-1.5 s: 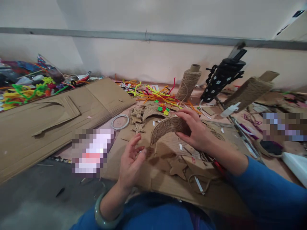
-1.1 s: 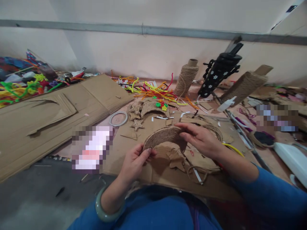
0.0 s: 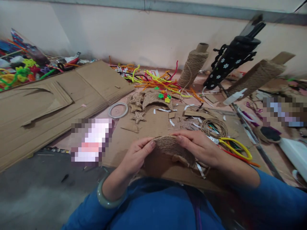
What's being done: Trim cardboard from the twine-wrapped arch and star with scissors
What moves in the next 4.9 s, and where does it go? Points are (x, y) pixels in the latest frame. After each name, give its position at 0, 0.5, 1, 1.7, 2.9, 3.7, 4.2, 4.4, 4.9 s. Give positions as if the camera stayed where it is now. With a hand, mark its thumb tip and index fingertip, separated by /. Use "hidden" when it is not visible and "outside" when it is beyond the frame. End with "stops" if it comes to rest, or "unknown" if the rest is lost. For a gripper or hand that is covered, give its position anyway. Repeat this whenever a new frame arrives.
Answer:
twine-wrapped crescent arch: (167, 144) (168, 141) (165, 139) (169, 145) (182, 147) (189, 141) (197, 137) (197, 141) (195, 141)
left hand: (156, 143)/(162, 141) (152, 139)/(159, 138) (151, 138)/(156, 138) (157, 141)/(158, 141) (174, 145)/(172, 142) (186, 139)/(183, 138) (193, 151)/(187, 147) (194, 155)/(189, 156) (194, 154)/(188, 157)
right hand: (174, 138)/(171, 146) (177, 133)/(181, 146) (180, 137)/(187, 148) (185, 139)/(183, 150) (198, 146)/(193, 153) (199, 149)/(193, 158) (218, 137)/(210, 138) (212, 147)/(208, 137) (215, 147)/(207, 137)

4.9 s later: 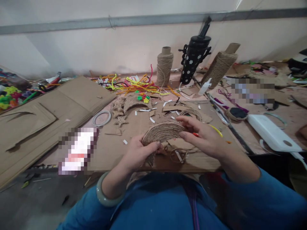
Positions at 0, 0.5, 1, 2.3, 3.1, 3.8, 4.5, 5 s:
twine-wrapped crescent arch: (164, 132) (163, 137) (163, 133) (165, 139) (163, 166) (166, 171) (170, 139) (147, 121)
left hand: (162, 143)/(160, 146) (147, 131)/(149, 136) (146, 128)/(149, 125) (143, 154)/(146, 154) (149, 194)/(146, 180) (154, 206)/(149, 192) (143, 159)/(143, 152) (138, 157)/(140, 152)
right hand: (178, 133)/(174, 126) (176, 140)/(176, 146) (176, 138)/(176, 141) (187, 162)/(187, 163) (184, 183)/(182, 181) (193, 187)/(188, 178) (187, 147)/(182, 139) (158, 124)/(156, 122)

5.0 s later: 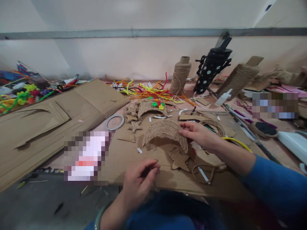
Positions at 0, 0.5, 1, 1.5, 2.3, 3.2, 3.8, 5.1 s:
left hand: (156, 170)/(158, 164) (143, 165)/(145, 161) (144, 152)/(146, 164) (149, 153)/(150, 161) (144, 150)/(148, 159) (153, 152)/(151, 164) (152, 150)/(152, 162) (147, 149)/(149, 155)
right hand: (177, 133)/(174, 130) (172, 133)/(169, 131) (182, 137)/(177, 130) (180, 140)/(177, 133) (183, 141)/(180, 132) (174, 141)/(169, 139) (162, 156)/(162, 159) (183, 129)/(179, 121)

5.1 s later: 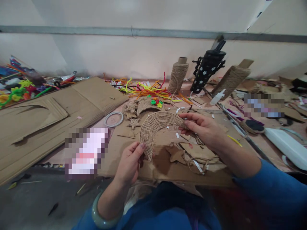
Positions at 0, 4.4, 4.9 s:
twine-wrapped crescent arch: (164, 120) (152, 130) (152, 130)
black flower-patterned water bottle: (207, 70) (225, 65) (223, 119)
left hand: (148, 142)/(148, 149) (164, 159)/(168, 158) (165, 157)/(166, 156)
right hand: (180, 124)/(177, 118) (213, 79)/(222, 66) unknown

